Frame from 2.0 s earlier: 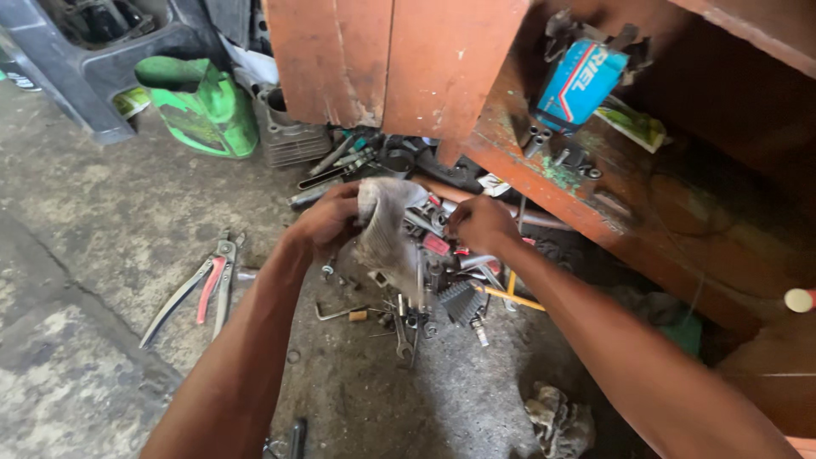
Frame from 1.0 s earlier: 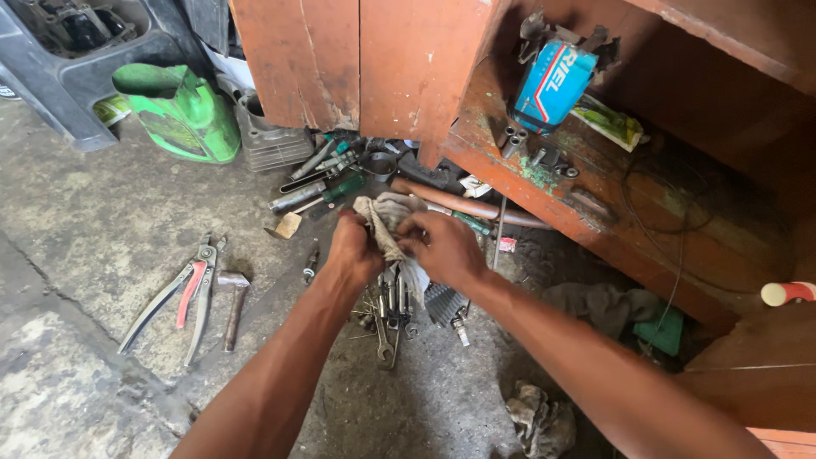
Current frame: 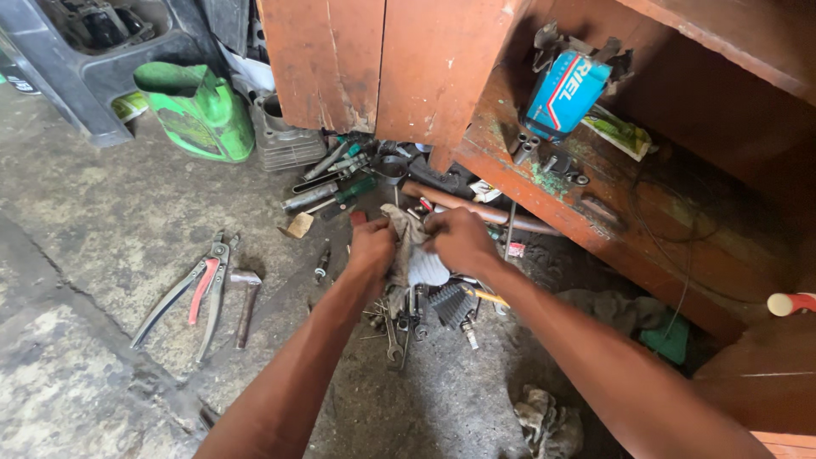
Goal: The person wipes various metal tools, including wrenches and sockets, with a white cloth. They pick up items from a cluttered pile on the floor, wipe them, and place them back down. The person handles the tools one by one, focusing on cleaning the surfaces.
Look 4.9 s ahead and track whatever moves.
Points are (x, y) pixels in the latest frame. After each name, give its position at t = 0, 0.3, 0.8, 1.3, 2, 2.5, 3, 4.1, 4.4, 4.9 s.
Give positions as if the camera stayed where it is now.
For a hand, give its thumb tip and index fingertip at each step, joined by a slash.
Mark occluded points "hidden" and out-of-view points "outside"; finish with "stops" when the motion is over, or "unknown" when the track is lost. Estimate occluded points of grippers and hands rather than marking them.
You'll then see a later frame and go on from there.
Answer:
dirty white cloth: (411, 255) (409, 274) (399, 273) (421, 275) (402, 274) (414, 263) (382, 265) (394, 267) stops
left hand: (397, 223)/(410, 227) (402, 248)/(409, 250) (389, 250)/(408, 246) (421, 240)/(429, 250) (408, 237)/(403, 253) (406, 227)/(423, 221) (385, 223)/(394, 232) (402, 236)/(399, 249) (403, 241)/(399, 248) (393, 247)/(384, 247)
right hand: (431, 243)/(423, 233) (410, 222)/(411, 232) (453, 190)/(441, 203) (440, 206)/(429, 210) (424, 248)/(429, 259) (426, 228)/(423, 222) (441, 224)/(442, 219) (425, 243)/(427, 241) (422, 243)/(427, 241) (420, 251)/(424, 250)

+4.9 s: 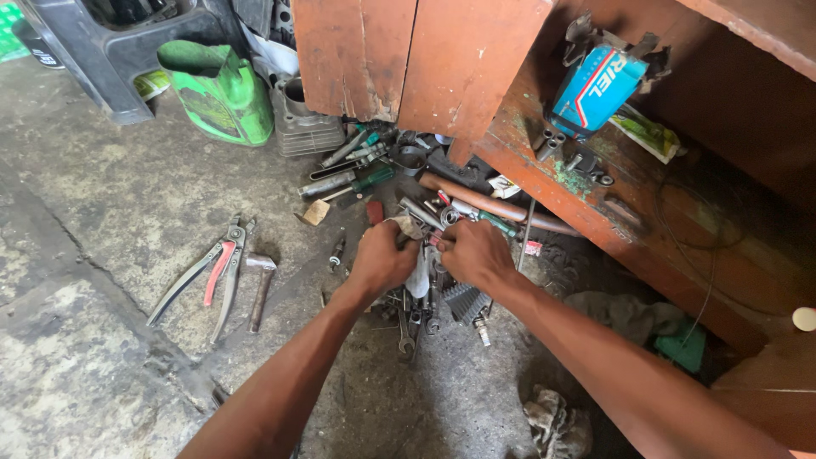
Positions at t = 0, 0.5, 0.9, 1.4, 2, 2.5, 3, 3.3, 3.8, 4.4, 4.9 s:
dirty white cloth: (413, 258) (329, 198) (262, 202) (352, 221) (368, 246) (412, 257) (384, 243) (398, 241) (395, 245) (400, 241) (411, 263)
left hand: (412, 240)/(403, 239) (293, 186)/(322, 173) (243, 176)/(273, 164) (309, 193)/(339, 197) (385, 220)/(396, 221) (394, 206)/(399, 214) (373, 231)/(387, 224) (390, 224)/(388, 215) (378, 229)/(384, 216) (386, 227)/(398, 222) (396, 258)/(406, 251)
right hand: (440, 245)/(444, 244) (377, 258)/(377, 261) (385, 244)/(389, 238) (417, 260)/(416, 249) (416, 233)/(417, 226) (423, 245)/(434, 225) (439, 245)/(454, 229) (434, 251)/(447, 236) (414, 245)/(423, 231) (422, 256)/(431, 233) (425, 261)/(432, 236)

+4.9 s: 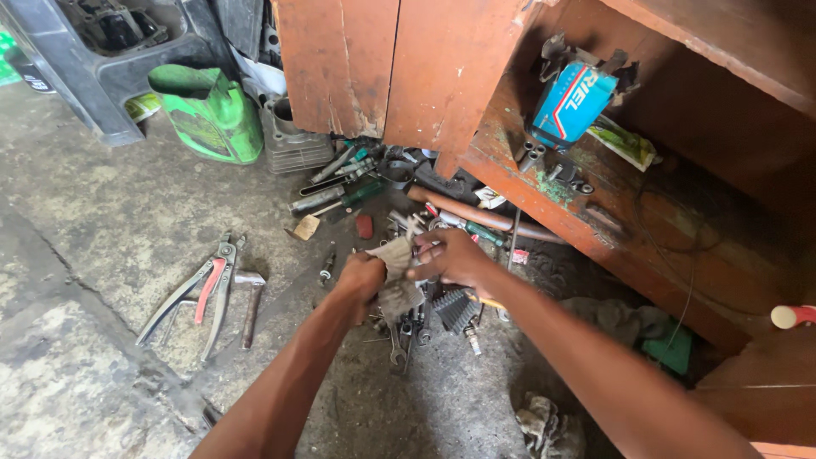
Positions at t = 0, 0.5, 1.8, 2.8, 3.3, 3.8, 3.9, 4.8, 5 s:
dirty white cloth: (396, 274) (364, 251) (311, 257) (287, 203) (300, 222) (290, 232) (300, 240) (400, 266) (394, 265)
small silver open-ended wrench: (422, 250) (388, 259) hidden (227, 225) stops
left hand: (381, 269)/(392, 262) (361, 255)/(366, 255) (282, 240)/(305, 231) (252, 192)/(287, 179) (306, 213)/(322, 219) (273, 226)/(283, 228) (281, 223)/(293, 227) (391, 220)/(392, 232) (394, 222)/(396, 228)
right hand: (409, 271)/(416, 247) (398, 268)/(401, 268) (394, 263)/(399, 262) (400, 273)/(398, 271) (390, 285)/(386, 272) (395, 289)/(401, 284) (392, 288)/(399, 281) (404, 225)/(396, 205) (404, 237)/(402, 199)

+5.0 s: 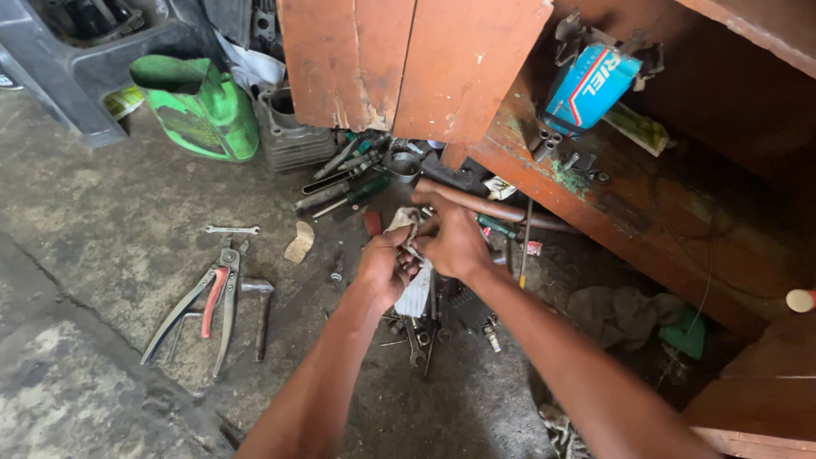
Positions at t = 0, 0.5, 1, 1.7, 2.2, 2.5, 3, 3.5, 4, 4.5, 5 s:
dirty white cloth: (412, 270) (404, 256) (405, 260) (380, 253) (398, 270) (400, 264) (385, 273) (385, 274) (377, 279) (374, 281) (381, 265)
thin silver hex key: (413, 247) (404, 242) (396, 237) (394, 228) hidden hidden hidden hidden hidden hidden (269, 242)
left hand: (409, 225)/(412, 230) (378, 216)/(387, 216) (387, 222)/(388, 214) (351, 225)/(365, 222) (380, 238)/(387, 235) (375, 245)/(375, 246) (377, 259)/(386, 255) (375, 254)/(381, 253) (367, 243)/(379, 253) (357, 249)/(368, 254) (368, 260)/(378, 258)
right hand: (422, 241)/(417, 200) (420, 238)/(428, 213) (401, 232)/(405, 227) (413, 233)/(414, 231) (399, 237)/(395, 227) (405, 227)/(404, 224) (384, 243)/(379, 238) (386, 234)/(384, 231) (387, 262)/(382, 247) (383, 243)/(386, 242) (254, 251)/(255, 240)

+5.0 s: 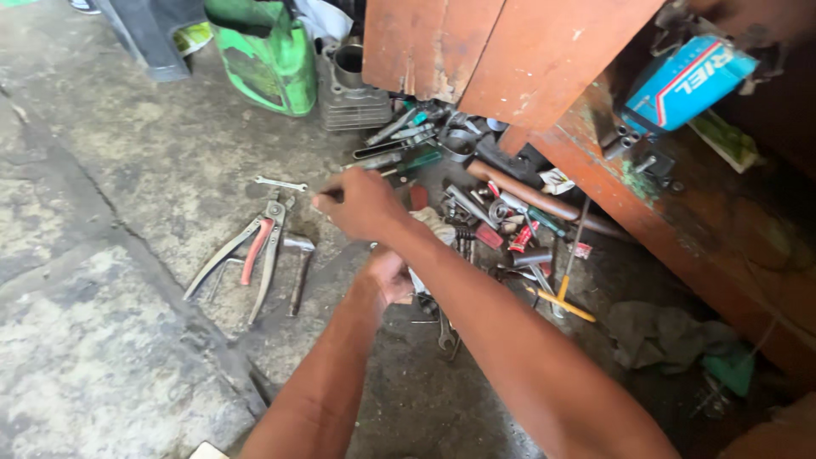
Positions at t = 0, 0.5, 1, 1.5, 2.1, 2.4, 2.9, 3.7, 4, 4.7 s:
dirty white cloth: (431, 236) (360, 234) (353, 233) (359, 230) (436, 249) (421, 248) (421, 248) (414, 250) (414, 241) (408, 272)
thin silver hex key: (326, 195) (260, 278) stops
small hex key: hidden hidden hidden (448, 240) (444, 211) (437, 226) (429, 233) hidden hidden (355, 209)
left hand: (419, 229)/(429, 229) (357, 214)/(374, 213) (333, 203)/(355, 202) (332, 200)/(358, 195) (429, 238)/(438, 226) (408, 232)/(406, 221) (409, 235)/(413, 221) (412, 218)/(429, 215) (397, 223)/(413, 215) (394, 220)/(415, 223)
right hand: (316, 201)/(317, 191) (455, 235)/(452, 235) (441, 274)/(445, 267) (448, 243)/(452, 238) (450, 219)/(447, 202) (440, 219)/(440, 215) (431, 234)/(438, 224) (428, 233)/(431, 224) (436, 228)/(433, 228) (349, 215)/(357, 208)

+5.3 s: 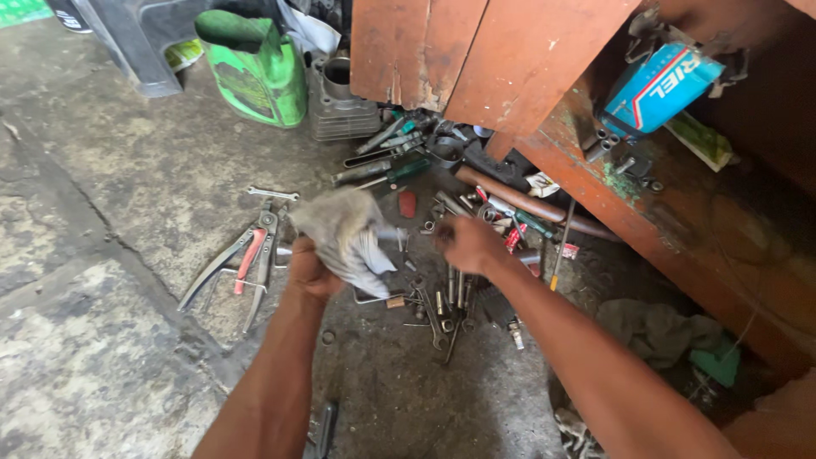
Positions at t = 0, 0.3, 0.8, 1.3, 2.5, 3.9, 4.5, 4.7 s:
dirty white cloth: (347, 238) (342, 235) (324, 227) (332, 225) (425, 247) (411, 245) stops
large steel hex key: (375, 300) (375, 300) (376, 305) (391, 310) (439, 260) hidden (460, 244) (460, 240)
left hand: (319, 214)/(347, 208) (326, 205)/(351, 199) (302, 204)/(323, 199) (303, 198)/(331, 193) (406, 226)/(424, 222) (394, 220)/(404, 216) (405, 210)/(424, 211) (408, 213)/(429, 211)
right hand: (437, 243)/(436, 235) (411, 300)/(406, 289) (390, 305)/(388, 305) (406, 304)/(404, 300) (454, 267)/(441, 256) (443, 245)/(436, 235) (473, 236)/(457, 223) (482, 237)/(462, 220)

